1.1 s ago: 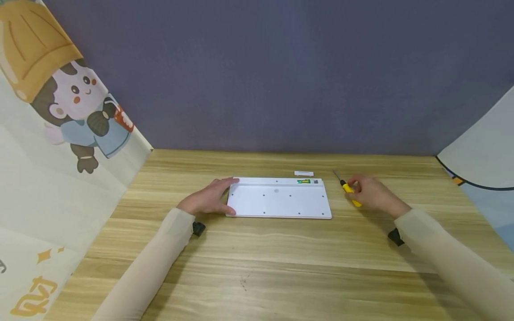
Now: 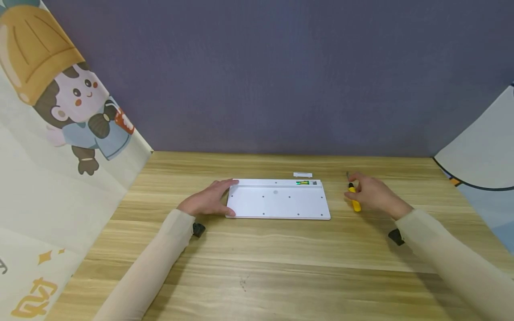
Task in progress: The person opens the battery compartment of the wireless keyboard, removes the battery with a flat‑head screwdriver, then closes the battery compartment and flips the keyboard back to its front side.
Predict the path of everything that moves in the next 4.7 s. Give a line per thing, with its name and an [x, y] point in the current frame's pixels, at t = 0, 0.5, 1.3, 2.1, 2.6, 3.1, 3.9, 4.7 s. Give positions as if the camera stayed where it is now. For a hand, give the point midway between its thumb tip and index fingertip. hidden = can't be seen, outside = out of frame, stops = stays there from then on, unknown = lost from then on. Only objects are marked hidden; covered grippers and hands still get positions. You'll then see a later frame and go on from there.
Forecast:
left hand: [238, 198] [238, 198] [238, 198] [252, 197] [267, 198] [282, 197] [301, 194] [310, 191]
right hand: [351, 188] [350, 187] [324, 198] stops

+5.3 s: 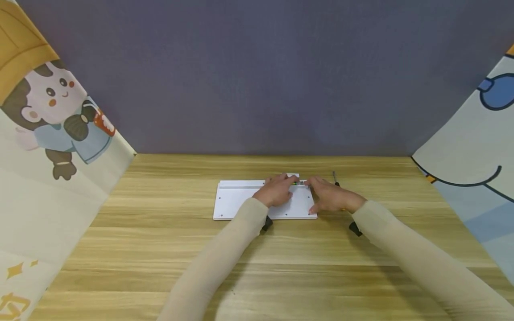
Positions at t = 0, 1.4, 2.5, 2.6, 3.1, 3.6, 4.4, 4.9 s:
green battery: [294, 183] [293, 181] [295, 171] [295, 170] [274, 159] [231, 161] hidden hidden
left hand: [299, 187] [296, 184] [302, 173] [301, 171] [281, 161] [236, 163] [219, 173] [220, 172]

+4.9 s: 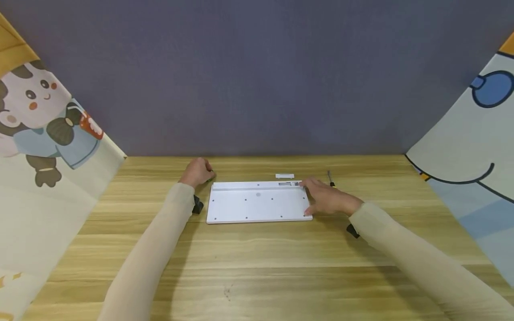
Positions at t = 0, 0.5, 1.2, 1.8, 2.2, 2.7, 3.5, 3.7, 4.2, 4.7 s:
left hand: [213, 173] [214, 173] [214, 172] [215, 172] [213, 171] [216, 180] [217, 202] stops
right hand: [305, 198] [304, 198] [304, 198] [304, 199] [304, 198] [302, 194] [291, 174] stops

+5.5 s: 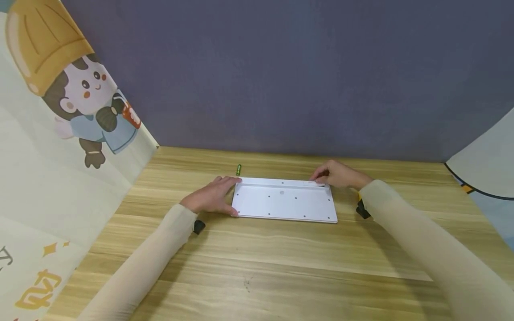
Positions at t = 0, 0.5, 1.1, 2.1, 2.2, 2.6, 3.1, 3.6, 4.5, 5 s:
right hand: [317, 183] [317, 183] [316, 184] [318, 182] [318, 183] [316, 186] [308, 194] [289, 202] [265, 202] [265, 201]

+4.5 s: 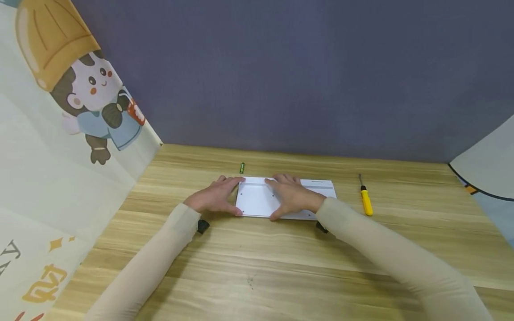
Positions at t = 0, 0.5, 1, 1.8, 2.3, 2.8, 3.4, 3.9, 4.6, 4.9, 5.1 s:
white wireless keyboard: [287, 199] [286, 198] [289, 193] [287, 189] [283, 184] [278, 178] [272, 173] [276, 173] [282, 173] stops
left hand: [245, 197] [244, 196] [242, 184] [243, 166] [241, 152] [244, 140] [255, 129] [268, 131] [281, 136] [284, 137] [286, 138]
right hand: [269, 199] [269, 199] [273, 192] [277, 181] [275, 174] [276, 171] [279, 164] [284, 165] [293, 159] [297, 153] [299, 152]

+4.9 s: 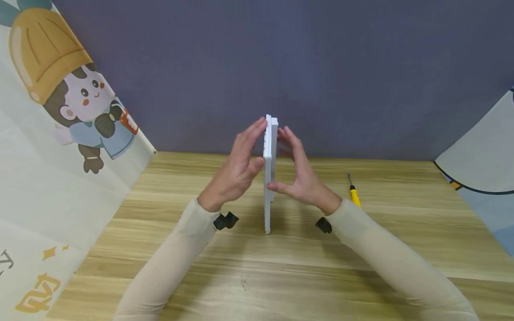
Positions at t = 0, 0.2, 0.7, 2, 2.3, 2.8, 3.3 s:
white wireless keyboard: [269, 174] [270, 174] [275, 174] [299, 174] [308, 177] [298, 190] [280, 198]
left hand: [266, 139] [267, 140] [271, 145] [294, 180] [294, 193] [283, 198] [271, 202]
right hand: [279, 154] [280, 152] [286, 146] [322, 153] [336, 158] [338, 185] [322, 200]

